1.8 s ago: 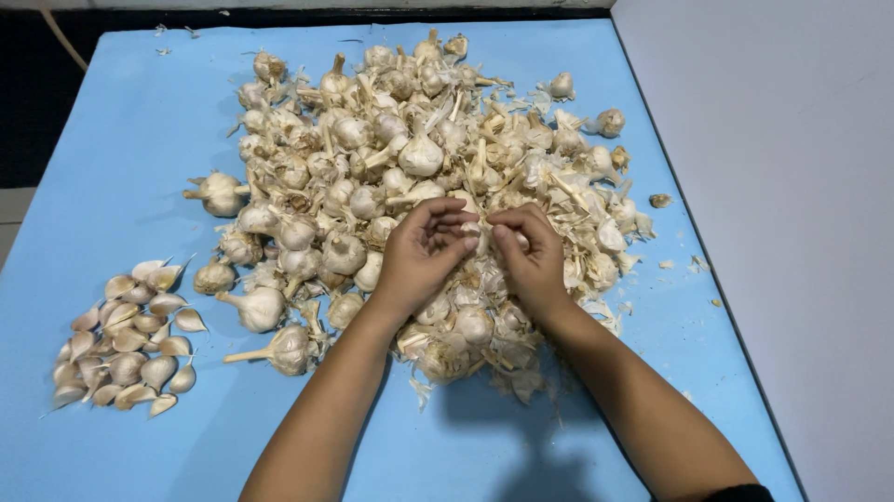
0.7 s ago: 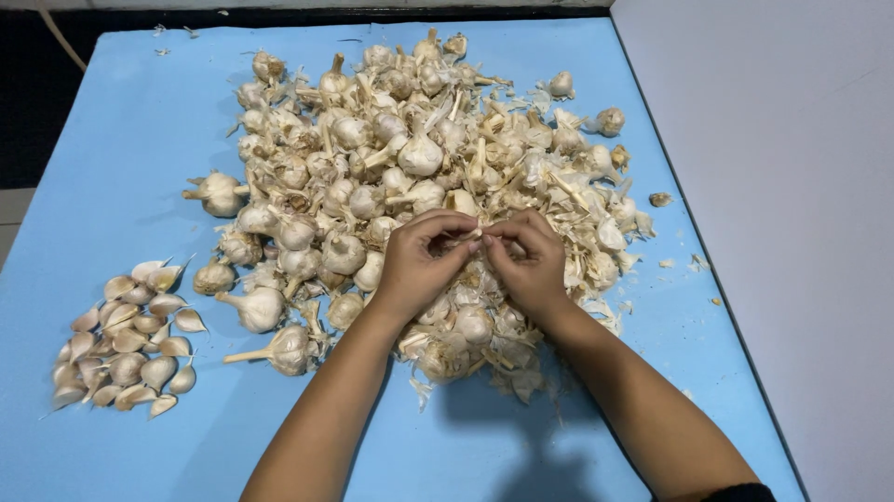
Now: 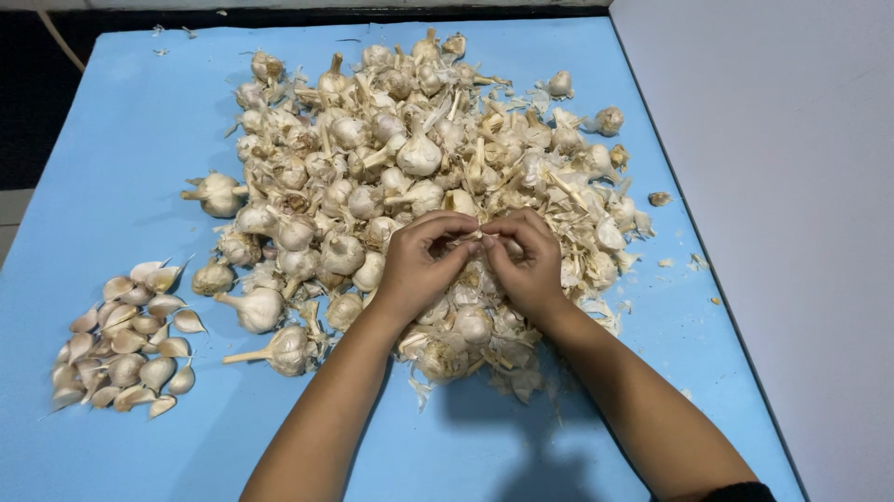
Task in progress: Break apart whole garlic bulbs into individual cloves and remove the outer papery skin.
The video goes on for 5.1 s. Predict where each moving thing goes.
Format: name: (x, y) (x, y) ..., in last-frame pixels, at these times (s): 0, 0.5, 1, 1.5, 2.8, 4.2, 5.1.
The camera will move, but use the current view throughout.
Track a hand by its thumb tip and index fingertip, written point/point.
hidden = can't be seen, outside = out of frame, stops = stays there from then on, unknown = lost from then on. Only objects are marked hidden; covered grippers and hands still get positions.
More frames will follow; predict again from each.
left hand: (476, 244)/(478, 228) (476, 244)/(478, 228) (467, 234)/(472, 216) (475, 243)/(478, 226) (477, 244)/(479, 228) (467, 233)/(454, 219) (473, 240)/(461, 216)
right hand: (485, 235)/(481, 227) (488, 229)/(484, 230) (504, 218)/(492, 210) (492, 230)/(484, 223) (490, 226)/(483, 229) (489, 232)/(478, 230) (483, 238)/(480, 249)

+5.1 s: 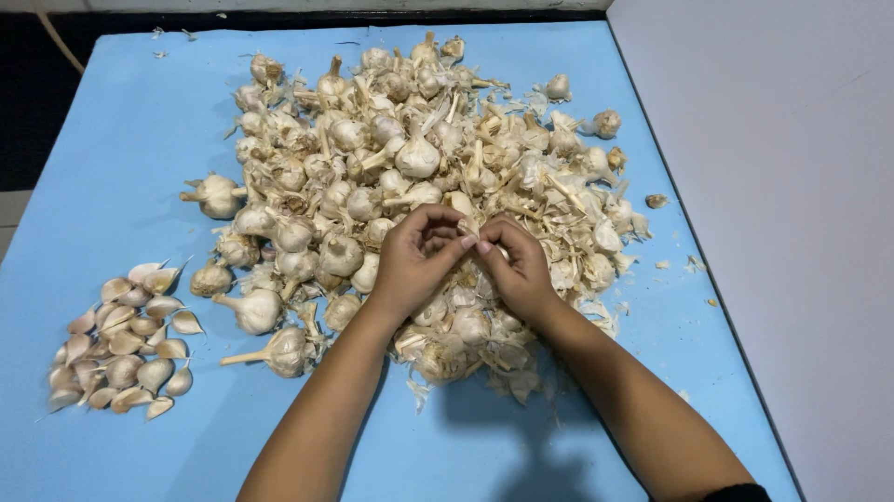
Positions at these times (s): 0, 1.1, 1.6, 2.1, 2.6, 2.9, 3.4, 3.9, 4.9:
left hand: (471, 242)/(459, 217) (456, 223)/(446, 223) (471, 238)/(461, 231) (467, 235)/(468, 213) (483, 251)/(477, 221) (481, 256)/(471, 238) (482, 247)/(477, 224) (479, 250)/(478, 233) (470, 252)/(467, 239)
right hand: (481, 239)/(478, 250) (509, 222)/(496, 235) (480, 238)/(478, 238) (483, 237)/(478, 240) (497, 233)/(488, 225) (483, 240)/(476, 225) (489, 232)/(481, 224) (492, 229)/(484, 230) (474, 238)/(469, 229)

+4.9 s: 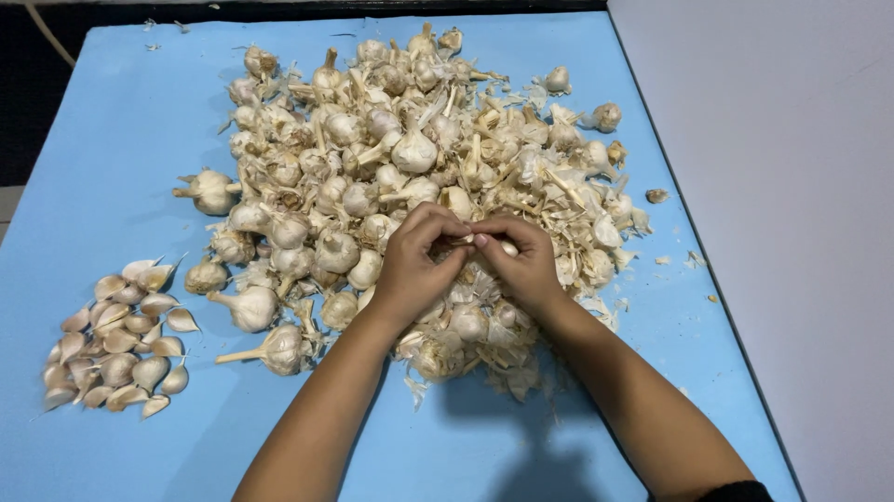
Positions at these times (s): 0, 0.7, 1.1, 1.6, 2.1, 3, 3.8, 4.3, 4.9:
left hand: (468, 248)/(465, 235) (475, 250)/(471, 229) (475, 251)/(472, 226) (476, 249)/(475, 224) (475, 247)/(473, 226) (463, 229)/(471, 211) (473, 236)/(460, 233) (468, 231)/(460, 224) (475, 240)/(470, 216)
right hand: (472, 234)/(467, 225) (478, 232)/(475, 226) (482, 229)/(479, 227) (482, 226)/(479, 224) (473, 236)/(473, 228) (489, 220)/(480, 240) (471, 236)/(463, 240) (472, 236)/(468, 238) (483, 225)/(478, 220)

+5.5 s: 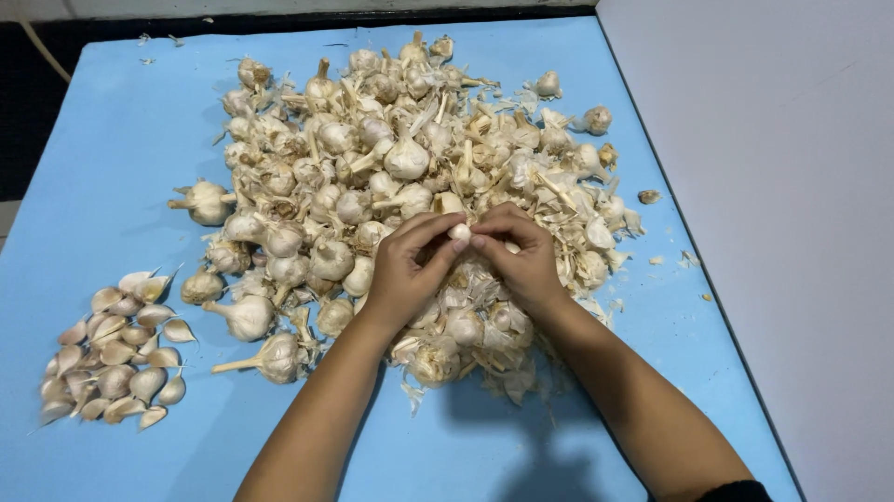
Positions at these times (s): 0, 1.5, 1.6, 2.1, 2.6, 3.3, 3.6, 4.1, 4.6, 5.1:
small pale garlic clove: (460, 233) (464, 231) (467, 234) (280, 244) (79, 289) (96, 286) (103, 277) (114, 278) stops
garlic clove with papery skin: (511, 247) (508, 250) (502, 245) hidden hidden hidden hidden (473, 229) (477, 263) (469, 287)
left hand: (460, 241)/(464, 217) (459, 240)/(463, 218) (464, 245)/(470, 222) (299, 237)/(306, 209) (96, 281)/(105, 268) (104, 285)/(116, 273) (96, 299)/(120, 276) (100, 275)/(96, 261) (451, 287)/(456, 259) (472, 300)/(468, 277)
right hand: (467, 239)/(470, 228) (482, 232)/(475, 216) (490, 242)/(481, 227) (475, 240)/(478, 223) (471, 235)/(475, 219) (466, 240)/(466, 230) (471, 237)/(467, 221) (473, 239)/(474, 211) (480, 273)/(489, 252) (476, 294)/(477, 281)

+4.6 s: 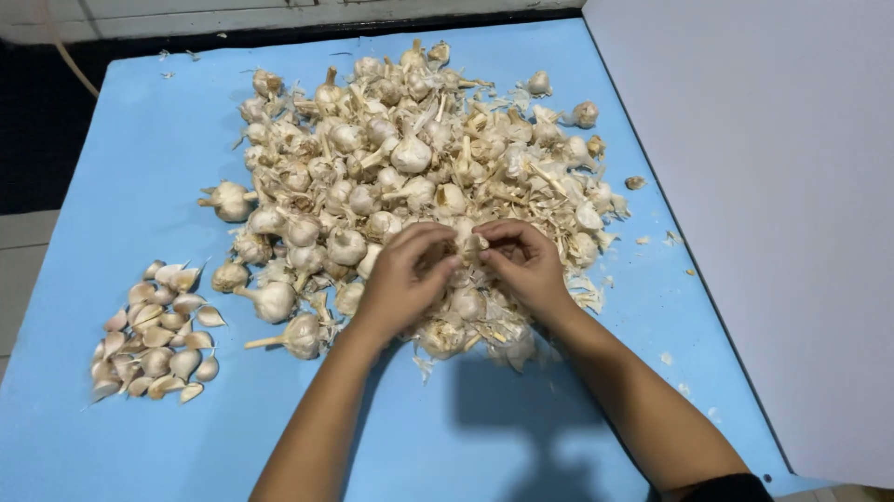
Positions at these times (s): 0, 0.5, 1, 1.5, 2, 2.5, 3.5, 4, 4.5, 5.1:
garlic clove with papery skin: (476, 243) (470, 264) (470, 265) (468, 265) (469, 263) (467, 263) (471, 263) (460, 253) (467, 253) (466, 258)
left hand: (455, 263)/(458, 238) (473, 276)/(469, 255) (475, 275)/(472, 254) (472, 274)/(471, 255) (473, 274)/(471, 253) (471, 272)/(469, 254) (476, 274)/(474, 254) (460, 259)/(463, 244) (469, 264)/(471, 239) (462, 255)/(474, 246)
right hand: (480, 251)/(487, 232) (477, 270)/(477, 260) (483, 257)/(480, 258) (479, 259)/(478, 261) (488, 251)/(484, 247) (477, 260)/(472, 253) (487, 253)/(485, 257) (510, 233)/(501, 238) (476, 264)/(476, 246) (486, 252)/(480, 249)

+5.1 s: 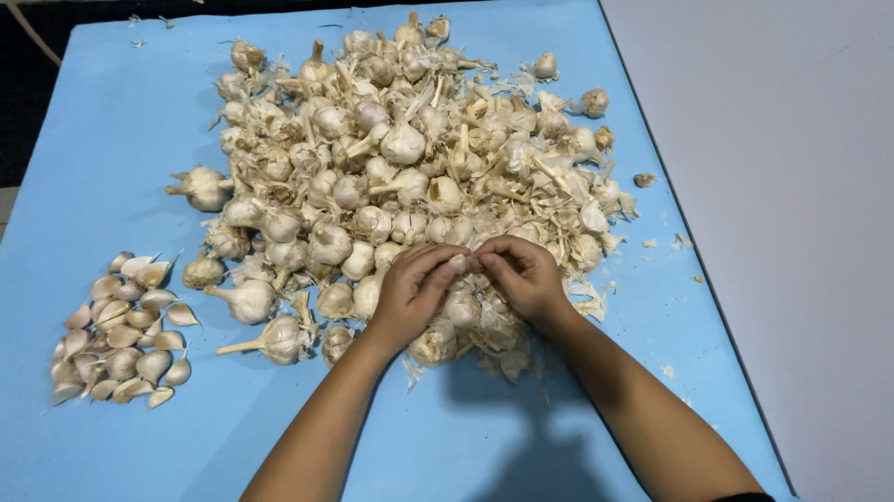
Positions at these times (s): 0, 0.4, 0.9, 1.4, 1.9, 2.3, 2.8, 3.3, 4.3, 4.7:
garlic clove with papery skin: (460, 264) (444, 254) (456, 269) (462, 272) (462, 274) (462, 273) (464, 273) (470, 263) stops
left hand: (455, 263)/(469, 252) (438, 251)/(464, 247) (468, 285)/(455, 253) (472, 289)/(452, 267) (475, 288)/(455, 268) (475, 288)/(456, 265) (476, 288)/(461, 267) (466, 276)/(470, 250) (465, 276)/(470, 259) (465, 275)/(471, 260)
right hand: (482, 257)/(475, 253) (499, 241)/(491, 239) (489, 247)/(487, 240) (470, 282)/(470, 269) (474, 272)/(473, 272) (472, 277)/(469, 270) (476, 272)/(475, 272) (496, 256)/(477, 252) (475, 271)/(472, 257) (475, 269)/(474, 264)

